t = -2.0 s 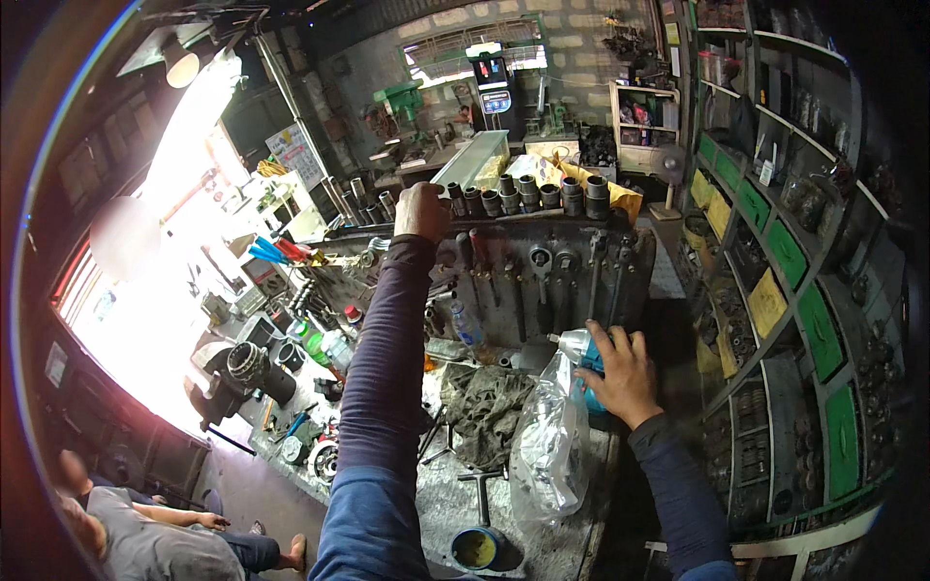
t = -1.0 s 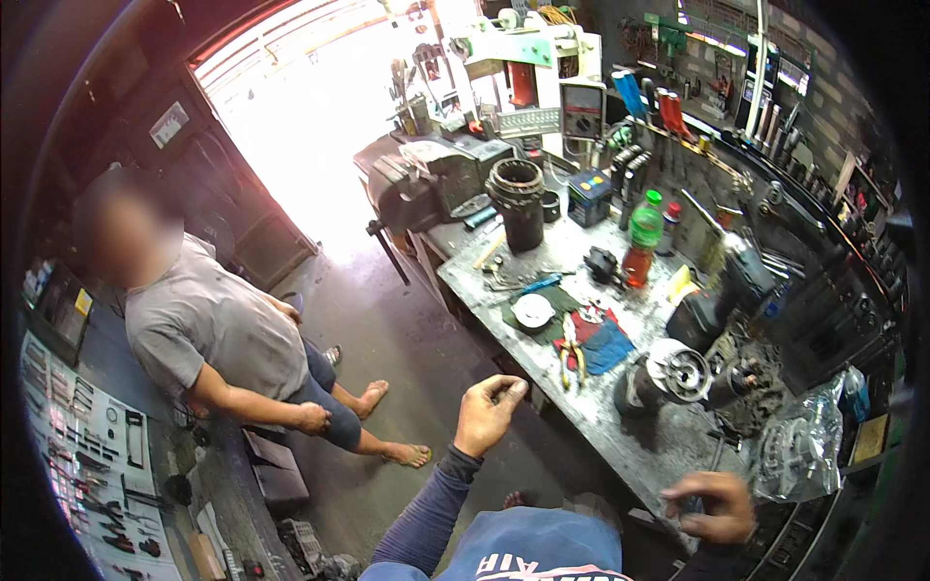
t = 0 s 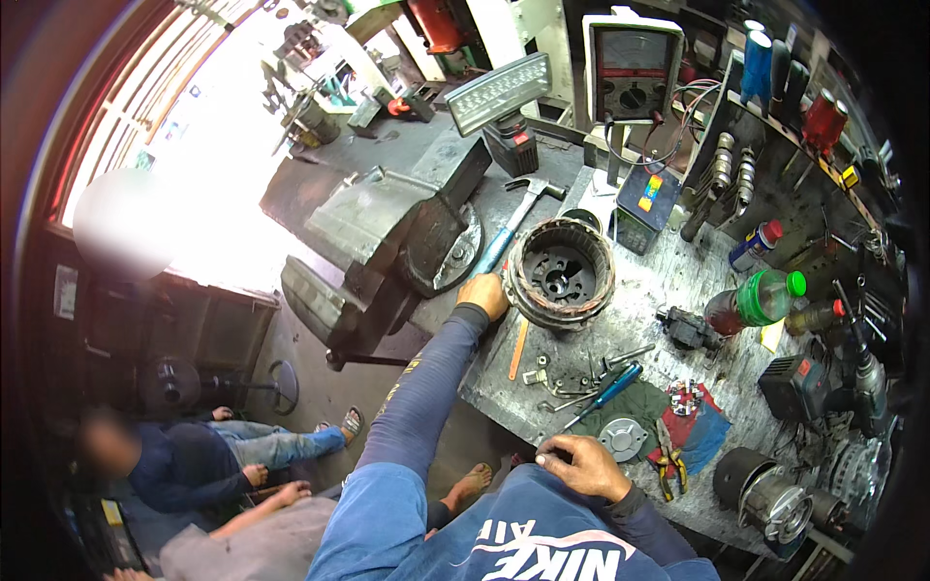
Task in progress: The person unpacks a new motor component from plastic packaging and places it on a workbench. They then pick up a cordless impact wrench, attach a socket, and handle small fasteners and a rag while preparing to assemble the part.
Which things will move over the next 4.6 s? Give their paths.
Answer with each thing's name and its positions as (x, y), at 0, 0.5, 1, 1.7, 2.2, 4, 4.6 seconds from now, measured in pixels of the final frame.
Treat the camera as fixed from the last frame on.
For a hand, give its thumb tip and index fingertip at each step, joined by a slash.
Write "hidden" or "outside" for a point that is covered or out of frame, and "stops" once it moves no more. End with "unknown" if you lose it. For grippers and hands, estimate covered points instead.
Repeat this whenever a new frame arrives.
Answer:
chrome deep socket: hidden hidden (491, 323) (476, 339) hidden (685, 567) (812, 553)
dirty grey rag: (808, 453) (808, 453) (808, 453) (808, 453) (808, 453) (808, 453) (832, 392)
red-handled driver tool: hidden (503, 282) (503, 281) (491, 302) (496, 296) hidden hidden
left hand: (506, 294)/(493, 290) (499, 303)/(491, 316) (498, 302)/(493, 318) (475, 318)/(485, 341) (499, 330)/(500, 347) (631, 554)/(628, 559) (838, 414)/(827, 393)
right hand: (541, 460)/(543, 453) (484, 351)/(479, 368) (518, 359)/(529, 373) (484, 303)/(487, 334) (498, 291)/(500, 312) (693, 571)/(688, 565) (817, 558)/(814, 551)

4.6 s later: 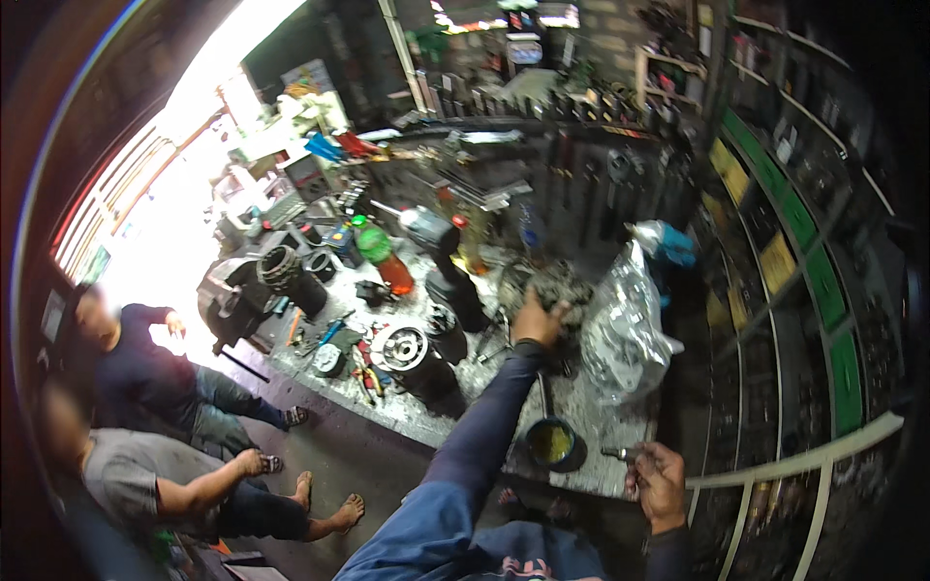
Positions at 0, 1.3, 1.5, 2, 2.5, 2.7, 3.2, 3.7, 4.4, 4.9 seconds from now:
dirty grey rag: (543, 293) (517, 308) (515, 318) (495, 337) (499, 329) (498, 331) (515, 346) (518, 351) (523, 349) (523, 334)
left hand: (562, 307)/(537, 296) (532, 329)/(538, 331) (501, 329)/(515, 326) (488, 343)/(499, 333) (507, 333)/(514, 345) (500, 338)/(508, 342) (527, 347)/(533, 338) (523, 358)/(530, 345) (527, 357)/(540, 345) (529, 354)/(538, 340)
right hand: (639, 456)/(632, 452) (554, 341)/(553, 327) (544, 354)/(543, 326) (530, 353)/(525, 349) (532, 334)/(526, 332) (529, 348)/(522, 332) (544, 366)/(536, 351) (551, 352)/(541, 341) (562, 335)/(550, 330) (558, 318)/(549, 313)

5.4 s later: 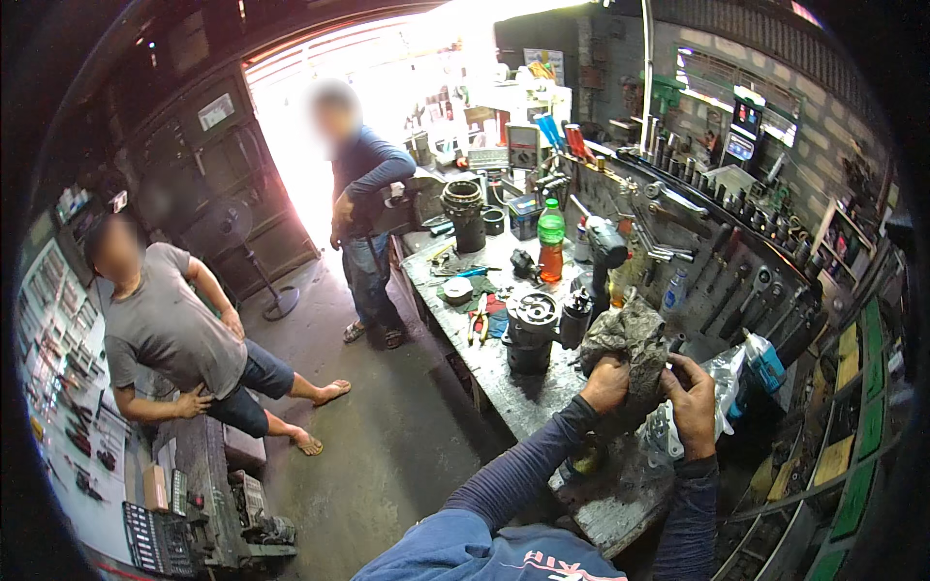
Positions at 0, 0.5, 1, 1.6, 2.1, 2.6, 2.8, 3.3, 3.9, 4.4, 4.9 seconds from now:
teal cordless impact wrench: (763, 362) (763, 362) (763, 362) (763, 362) (763, 362) (771, 378) (819, 388) (850, 353) (825, 271) (812, 237) (810, 230)
chrome deep socket: (670, 367) (724, 417) (765, 460) (745, 463) (720, 450) (733, 460) (760, 441) (805, 372) (788, 307) (791, 244) (795, 232)
dirty grey rag: (628, 349) (664, 321) (613, 369) (613, 369) (613, 369) (613, 369) (613, 369) hidden hidden hidden hidden
left hand: (633, 371)/(642, 364) (669, 331)/(657, 338) (670, 320)/(659, 321) (740, 445)/(743, 459) (719, 431)/(723, 446) (737, 435)/(732, 455) (764, 419)/(756, 441) (803, 360)/(805, 369) (783, 298)/(785, 308) (788, 242)/(788, 244) (795, 231)/(791, 231)
right hand: (667, 369)/(665, 360) (718, 427)/(729, 414) (767, 471)/(771, 457) (754, 476)/(745, 460) (733, 464)/(737, 450) (727, 408)/(736, 376) (776, 418)/(777, 393) (831, 371)/(826, 373) (811, 288)/(809, 288) (806, 257)/(800, 254) (807, 255)/(801, 245)

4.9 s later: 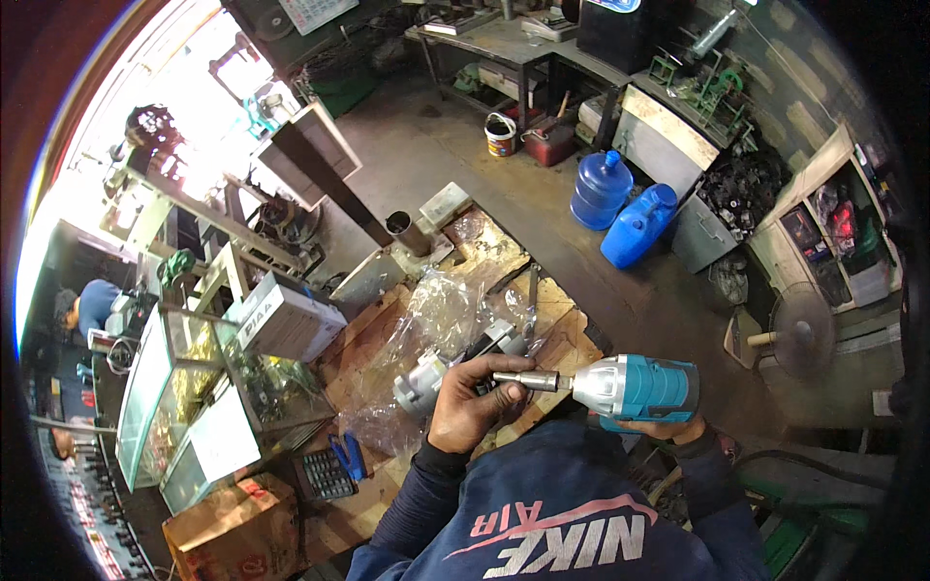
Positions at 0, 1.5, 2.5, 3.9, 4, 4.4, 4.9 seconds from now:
teal cordless impact wrench: (636, 389) (663, 238) (676, 203) (695, 205) (693, 210) (686, 207) (691, 194)
chrome deep socket: (532, 381) (620, 290) (657, 272) (652, 253) (653, 248) (650, 235) (650, 238)
left hand: (524, 387)/(528, 363) (630, 299)/(612, 283) (647, 265)/(652, 271) (661, 266)/(642, 239) (659, 263)/(643, 231) (652, 252)/(641, 216) (658, 250)/(642, 223)
right hand: (604, 427)/(595, 388) (669, 292)/(640, 268) (688, 261)/(651, 233) (707, 252)/(672, 243) (706, 258)/(666, 242) (698, 263)/(659, 234) (695, 246)/(666, 230)

